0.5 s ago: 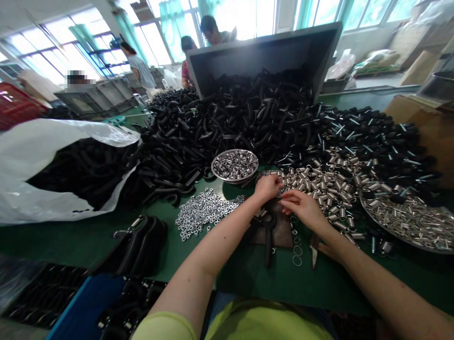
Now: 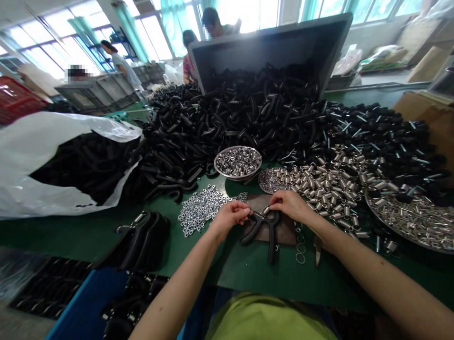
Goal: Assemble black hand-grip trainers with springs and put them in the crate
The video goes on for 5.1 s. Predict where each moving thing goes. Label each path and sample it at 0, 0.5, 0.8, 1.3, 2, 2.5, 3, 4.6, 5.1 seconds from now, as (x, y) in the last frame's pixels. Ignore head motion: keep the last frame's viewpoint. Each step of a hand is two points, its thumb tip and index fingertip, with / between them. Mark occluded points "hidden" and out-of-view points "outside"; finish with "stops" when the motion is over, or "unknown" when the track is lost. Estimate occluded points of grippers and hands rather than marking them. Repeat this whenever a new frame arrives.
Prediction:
black hand-grip trainer: (264, 225) (270, 223) (271, 220) (271, 220) (271, 222) (272, 221) (266, 225) (127, 223) (118, 236)
wooden-handled hammer: (321, 246) (321, 246) (321, 246) (343, 242) (291, 218) (306, 225) (289, 228) (317, 248) hidden
left hand: (252, 210)/(250, 210) (265, 220)/(265, 220) (267, 220)/(266, 219) (267, 220)/(265, 219) (267, 219)/(265, 218) (268, 219)/(265, 217) (255, 237)/(255, 234) (127, 230)/(124, 233) (95, 228)/(111, 250)
right hand: (271, 207)/(270, 207) (269, 208)/(268, 206) (308, 226)/(304, 220) (350, 253)/(342, 243) (297, 224)/(288, 211) (313, 231)/(302, 218) (304, 240)/(289, 222) unknown

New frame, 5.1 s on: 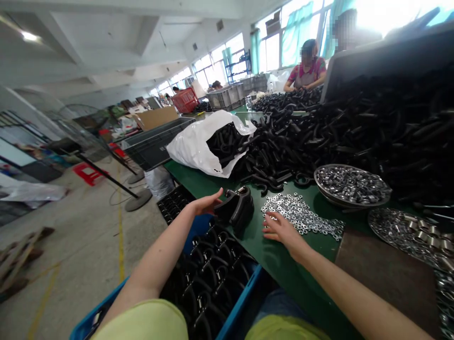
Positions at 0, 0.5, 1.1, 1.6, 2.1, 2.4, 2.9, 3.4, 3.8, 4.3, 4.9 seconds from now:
stack of black hand-grip trainers: (237, 209) (241, 213) (287, 242) (294, 249) (266, 253) (197, 280) (181, 292) (181, 298) (182, 283) hidden hidden
left hand: (226, 188)/(226, 207) (235, 200)/(244, 213) (298, 286)/(300, 262) (302, 285)/(305, 262) (278, 301)/(277, 262) (196, 291)/(200, 283) (177, 277)/(189, 283) (173, 278)/(178, 287) (189, 266)/(172, 261) (270, 221)/(265, 207) (446, 200)/(432, 191)
right hand: (267, 214)/(265, 214) (249, 205)/(252, 200) (288, 264)/(306, 224) (288, 269)/(312, 233) (262, 285)/(280, 235) (255, 286)/(260, 243) (261, 284)/(263, 248) (262, 286)/(263, 251) (264, 288)/(261, 253) (359, 315)/(339, 277) outside

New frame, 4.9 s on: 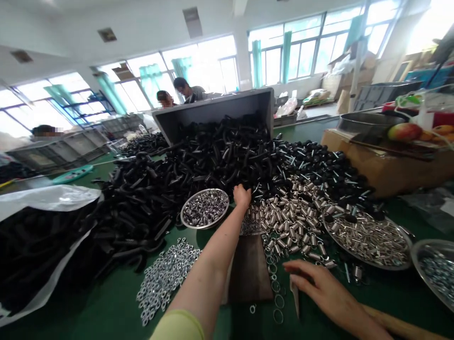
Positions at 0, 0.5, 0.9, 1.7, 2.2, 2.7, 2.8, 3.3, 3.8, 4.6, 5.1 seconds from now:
black slotted grip handle: (241, 185) (236, 203) (160, 302) (170, 304) (191, 328) (212, 325) (215, 331) (231, 326) outside (227, 327) (209, 326)
steel coil spring: hidden hidden (286, 250) (239, 305) (226, 319) (237, 300) (235, 303) (240, 312) (234, 301) (223, 290) (217, 284)
left hand: (250, 190)/(246, 187) (244, 203)/(239, 196) (171, 296)/(171, 293) (183, 303)/(187, 294) (214, 318)/(212, 313) (229, 315)/(228, 321) (233, 317)/(231, 323) (253, 338)/(251, 322) (230, 314)/(236, 327) (234, 308)/(240, 321) (209, 292)/(223, 306)
right hand: (293, 275)/(282, 267) (290, 234)/(294, 236) (284, 249)/(285, 239) (235, 304)/(237, 300) (218, 327)/(226, 315) (232, 308)/(233, 297) (230, 311)/(231, 299) (239, 316)/(234, 309) (276, 263)/(278, 267) (232, 307)/(228, 311) (245, 214)/(244, 213)

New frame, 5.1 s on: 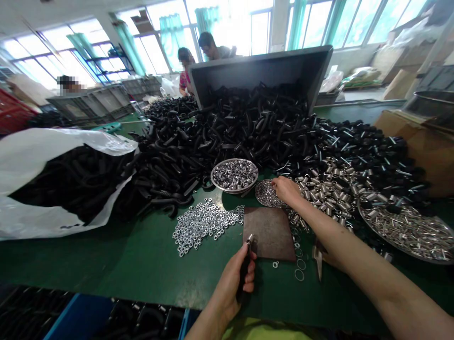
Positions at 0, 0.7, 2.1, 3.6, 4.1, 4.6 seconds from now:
black slotted grip handle: (245, 267) (247, 270) (246, 268) (261, 244) stops
steel coil spring: (251, 238) (242, 237) (240, 238) (269, 231) (267, 235) hidden
black adjustment knob screw: hidden (317, 155) (257, 257) (266, 254) hidden hidden
left hand: (246, 242)/(255, 256) (245, 239)/(248, 254) (245, 244)/(249, 255) (269, 259)/(259, 234) stops
right hand: (274, 187)/(272, 187) (318, 164)/(317, 161) (260, 258)/(252, 245) (273, 189)/(274, 189) (268, 228)/(262, 232) (260, 238)/(258, 238)

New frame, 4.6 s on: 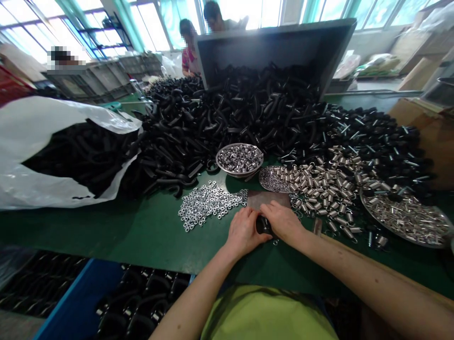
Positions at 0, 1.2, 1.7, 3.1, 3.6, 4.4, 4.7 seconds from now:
wooden-handled hammer: (348, 249) (348, 249) (348, 249) (347, 251) (323, 221) (338, 247) (344, 251)
black slotted grip handle: (262, 225) (253, 226) (256, 229) (263, 224) (263, 223) (260, 220) (271, 219)
steel coil spring: hidden (255, 202) (259, 205) (274, 215) (273, 214) (269, 213) (280, 207)
black adjustment knob screw: hidden (247, 209) (248, 212) (267, 232) (267, 231) (266, 226) (279, 226)
left hand: (270, 237)/(262, 216) (244, 204)/(254, 211) (246, 207)/(259, 213) (270, 237)/(262, 215) (271, 238)/(262, 216) (271, 232)/(258, 213) (286, 237)/(267, 217)
right hand: (263, 218)/(261, 218) (286, 182)/(284, 183) (271, 214)/(271, 213) (344, 260)/(346, 247) (332, 235)/(318, 218) (345, 256)/(335, 236) unknown

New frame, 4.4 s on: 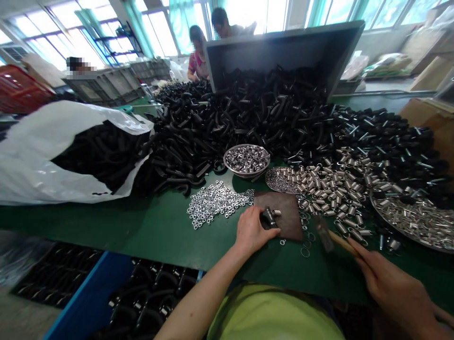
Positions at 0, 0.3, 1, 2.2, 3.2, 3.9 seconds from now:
wooden-handled hammer: (348, 247) (348, 242) (351, 224) stops
black slotted grip handle: (267, 219) (278, 218) (291, 244) (288, 252) (285, 262) (279, 240)
steel coil spring: (277, 212) (288, 207) hidden (284, 213) (278, 225) (274, 214)
black adjustment knob screw: (273, 226) (287, 226) hidden hidden hidden (288, 227)
black hooked grip handle: hidden hidden (176, 177) (263, 232) (264, 235) (257, 232)
left hand: (279, 231)/(266, 213) (295, 236)/(275, 215) (189, 184)/(189, 178) (289, 234)/(281, 222) (288, 250)/(275, 213) (276, 181)/(277, 183)

